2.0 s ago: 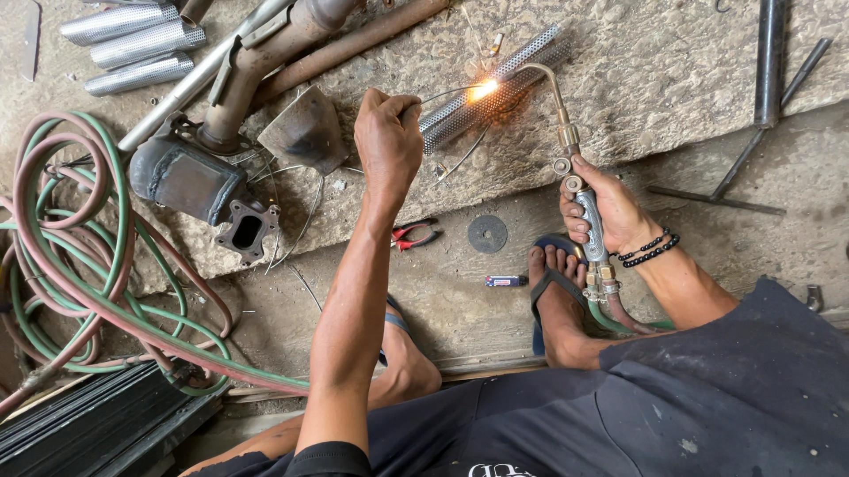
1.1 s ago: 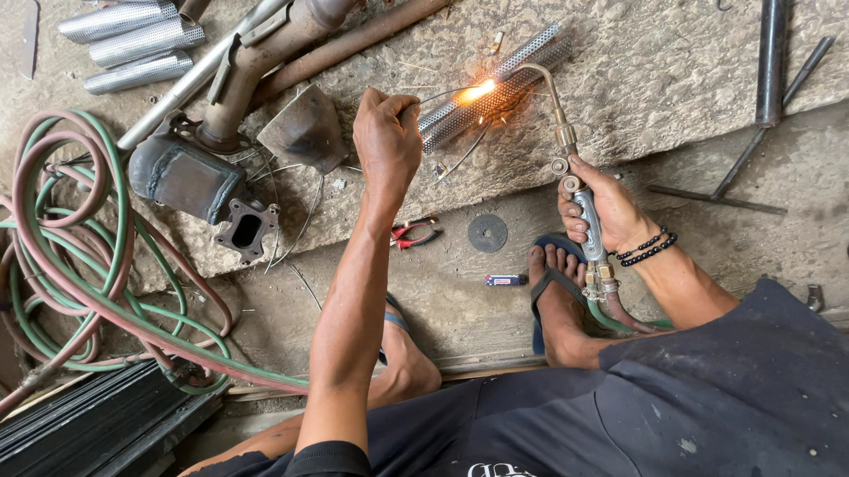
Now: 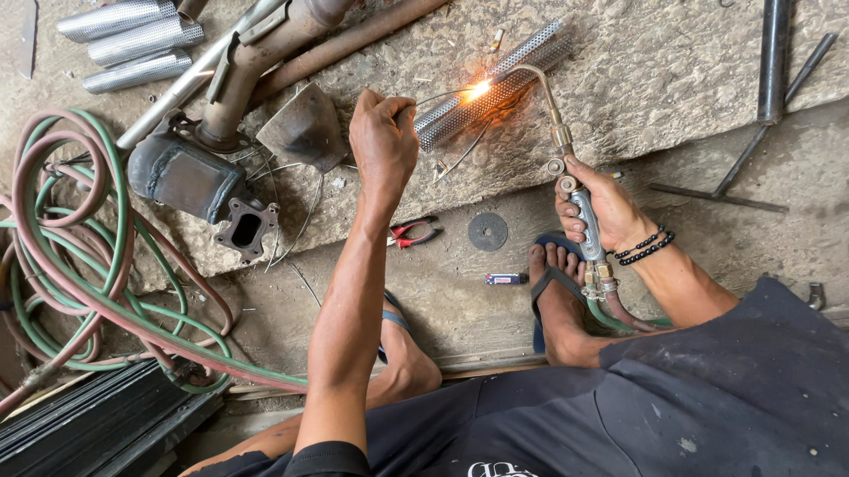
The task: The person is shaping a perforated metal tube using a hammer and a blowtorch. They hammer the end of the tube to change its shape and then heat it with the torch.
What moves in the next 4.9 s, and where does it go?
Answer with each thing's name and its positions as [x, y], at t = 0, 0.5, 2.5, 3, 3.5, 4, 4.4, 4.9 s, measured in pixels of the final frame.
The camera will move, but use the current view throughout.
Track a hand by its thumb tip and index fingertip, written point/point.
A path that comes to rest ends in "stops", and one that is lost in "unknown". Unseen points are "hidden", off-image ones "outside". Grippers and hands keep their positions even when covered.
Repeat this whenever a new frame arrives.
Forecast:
gas welding torch: [570, 184] [568, 186] [562, 187] [561, 188] [557, 188] stops
thin filler wire: [439, 94] [436, 97] [432, 105] [431, 106] [429, 108] stops
left hand: [411, 114]/[414, 112] [410, 116]/[413, 113] [405, 123]/[410, 121] [404, 125]/[408, 123] [402, 126]/[408, 122] [398, 128]/[403, 126] stops
right hand: [569, 163]/[563, 201] [568, 163]/[563, 202] [559, 167]/[557, 204] [556, 169]/[556, 206] [554, 169]/[554, 206] [552, 170]/[551, 207] stops

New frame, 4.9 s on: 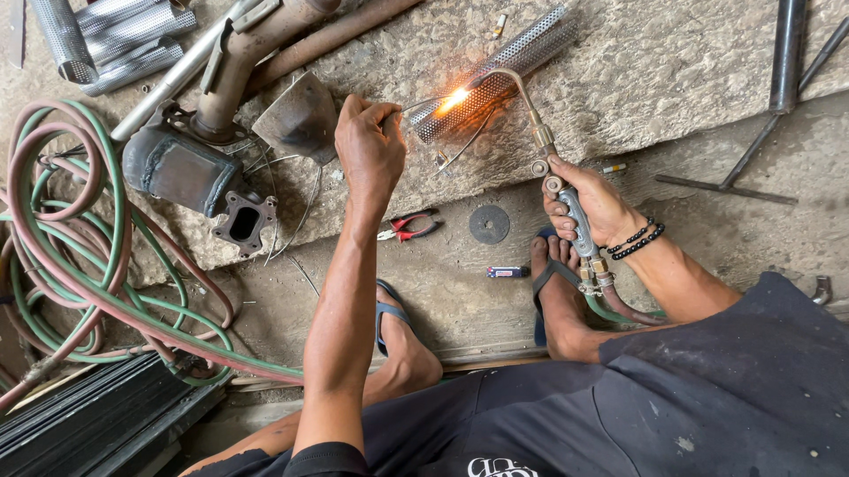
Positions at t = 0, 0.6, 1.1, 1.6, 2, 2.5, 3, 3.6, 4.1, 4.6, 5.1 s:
perforated metal tube: [491, 74] [491, 74] [491, 74] [491, 74] [491, 74] [491, 74] [491, 74] [475, 85] [451, 67] [420, 137] [412, 148]
gas welding torch: [556, 183] [554, 184] [554, 185] [561, 180] [553, 184] [596, 151] [717, 53] [723, 46] stops
metal hammer: [787, 53] [787, 53] [787, 53] [787, 53] [787, 53] [787, 53] [787, 53] outside outside outside [477, 225]
thin filler wire: [423, 102] [422, 104] [420, 108] [418, 113] [415, 112] [399, 206] [388, 206] [364, 185] [344, 166] stops
left hand: [395, 122]/[401, 119] [394, 123]/[400, 121] [392, 127]/[397, 124] [389, 137]/[393, 130] [389, 134]/[393, 130] [372, 214]/[372, 210] [365, 199]/[364, 200] [549, 51]/[561, 42] [462, 41]/outside [356, 169]/[361, 192] [365, 201]/[357, 210]
right hand: [551, 163]/[553, 201] [549, 165]/[550, 201] [547, 165]/[550, 201] [553, 157]/[556, 195] [548, 165]/[551, 201] [599, 140]/[583, 157] [699, 36]/[702, 55] [778, 22]/[794, 5] outside [824, 0]/[781, 19] [560, 219]/[566, 218]

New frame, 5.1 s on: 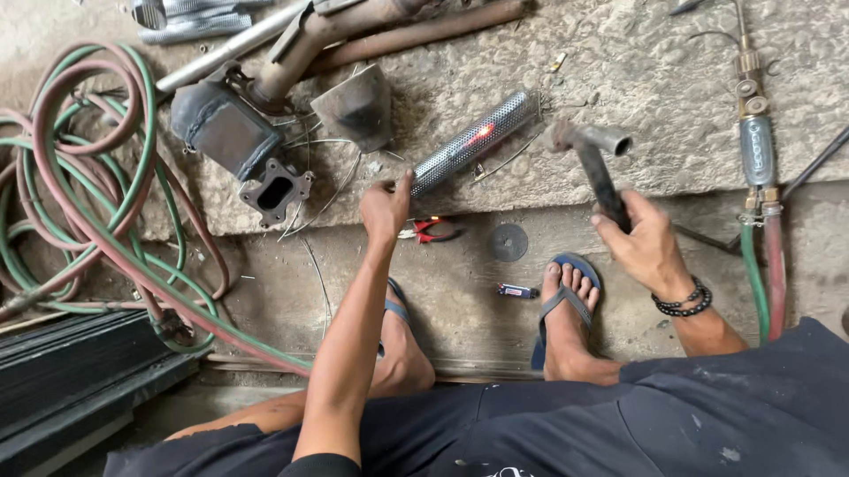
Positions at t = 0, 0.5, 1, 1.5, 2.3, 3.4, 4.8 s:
perforated metal tube: [471, 143] [464, 154] [455, 156] stops
metal hammer: [598, 175] [552, 166] [511, 185] [428, 257] [505, 161] [506, 113] [506, 100]
red-handled pliers: [427, 231] [427, 231] [427, 231] [420, 235] [431, 253] stops
left hand: [413, 185]/[399, 194] [422, 225]/[407, 198] [409, 218]/[397, 187] stops
right hand: [603, 229]/[609, 229] [585, 211]/[600, 219] [564, 227]/[580, 232] [479, 275]/[488, 267] [563, 198]/[584, 203] [564, 163]/[582, 176] [541, 152]/[559, 168]

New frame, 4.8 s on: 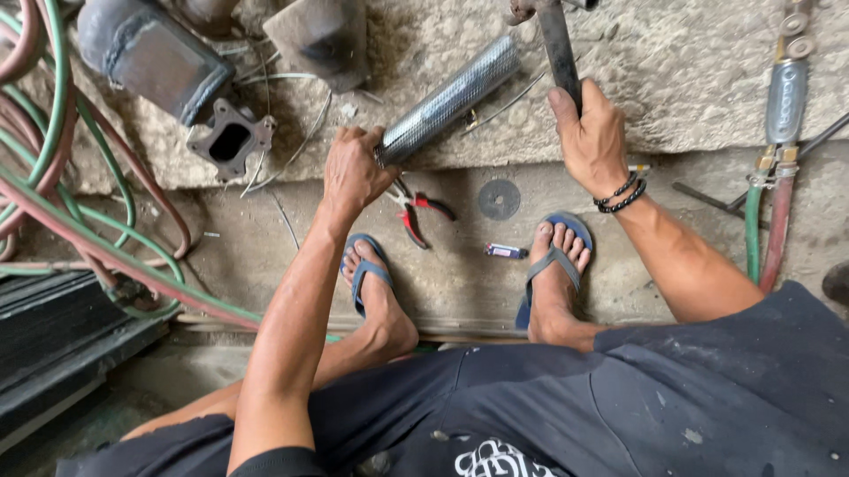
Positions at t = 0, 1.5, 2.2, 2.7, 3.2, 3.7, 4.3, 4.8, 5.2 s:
perforated metal tube: [447, 102] [450, 107] [452, 102] [448, 108] [447, 111] [451, 99] [475, 86] [498, 74] [508, 84]
metal hammer: [560, 53] [573, 85] [568, 58] [582, 79] [560, 91] [573, 83] [671, 61] [677, 75] [679, 73]
left hand: [393, 178]/[386, 145] [396, 180]/[387, 147] [398, 181]/[387, 145] [398, 181]/[387, 146] [394, 178]/[384, 147] [391, 179]/[383, 148] [417, 158]/[405, 119] [431, 154]/[422, 114] [453, 175]/[430, 133]
right hand: [557, 107]/[574, 127] [573, 128]/[590, 152] [565, 113]/[587, 129] [580, 125]/[608, 144] [563, 130]/[605, 134] [569, 125]/[607, 125] [659, 112]/[662, 128] [669, 124]/[662, 129] [663, 134]/[669, 132]

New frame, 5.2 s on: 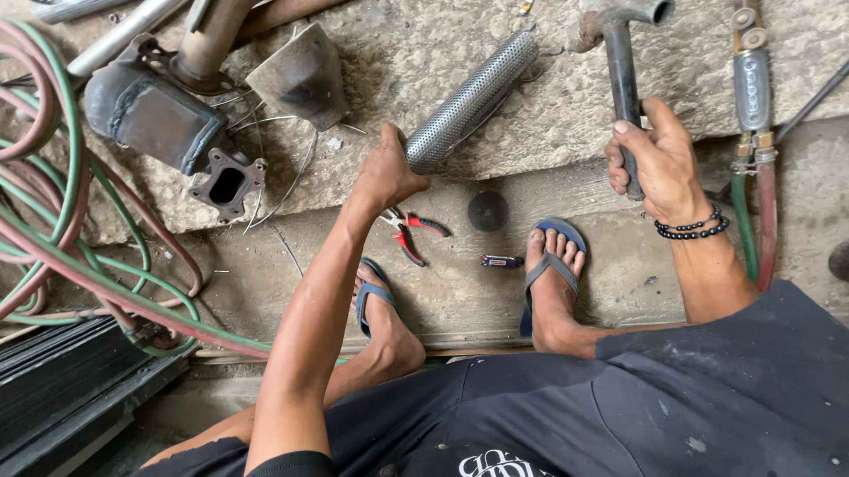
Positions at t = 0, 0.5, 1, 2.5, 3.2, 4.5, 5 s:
perforated metal tube: [470, 102] [470, 120] [287, 143] [303, 136] [307, 138] [480, 80] [495, 69]
metal hammer: [622, 74] [621, 91] [496, 66] [305, 60] [309, 44] [656, 122] [651, 84]
left hand: [430, 193]/[403, 157] [420, 211]/[404, 171] [327, 211]/[283, 207] [315, 202]/[293, 197] [315, 203]/[290, 195] [431, 161]/[414, 119] [432, 134]/[423, 85]
right hand: [617, 133]/[623, 130] [597, 148]/[616, 137] [497, 134]/[504, 113] [301, 82]/[269, 33] [287, 69]/[252, 14] [631, 152]/[606, 137] [635, 117]/[637, 113]

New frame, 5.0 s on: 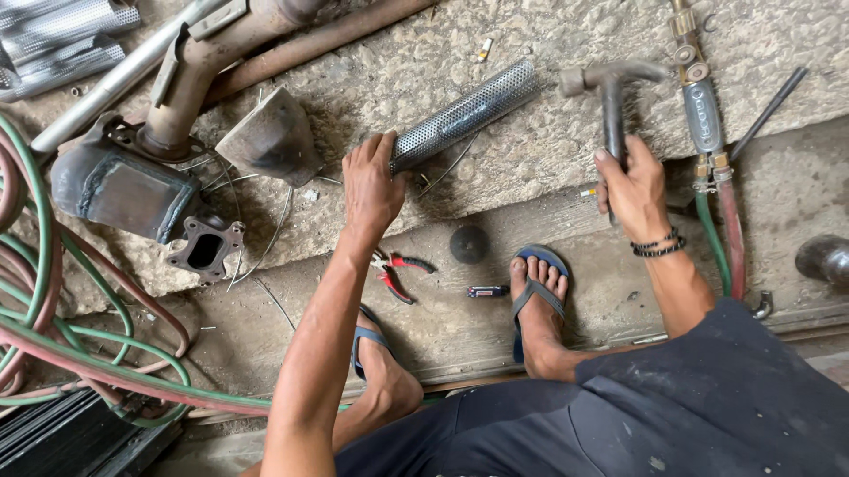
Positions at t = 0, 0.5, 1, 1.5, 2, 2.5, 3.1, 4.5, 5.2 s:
gas welding torch: [695, 80] [695, 80] [695, 80] [699, 81] [663, 201] [561, 268] [537, 285] [549, 279] [634, 219]
metal hammer: [613, 122] [564, 99] [567, 119] stops
purple lighter: [487, 291] [487, 291] [487, 291] [487, 291] [483, 294] [486, 280] [419, 190] [490, 295] [476, 315]
left hand: [408, 187]/[395, 144] [410, 175]/[396, 129] [410, 174]/[393, 125] [395, 211]/[390, 186] [488, 320]/[493, 310] [488, 303]/[485, 299] [398, 205]/[429, 190] [501, 301]/[486, 297] [408, 223]/[414, 218]
right hand: [601, 163]/[603, 157] [571, 140]/[581, 123] [595, 132]/[627, 106] [682, 100]/[706, 85] [657, 198]/[626, 204] [541, 296]/[526, 283] [517, 299]/[502, 278] [530, 297]/[516, 274] [620, 242]/[613, 215]

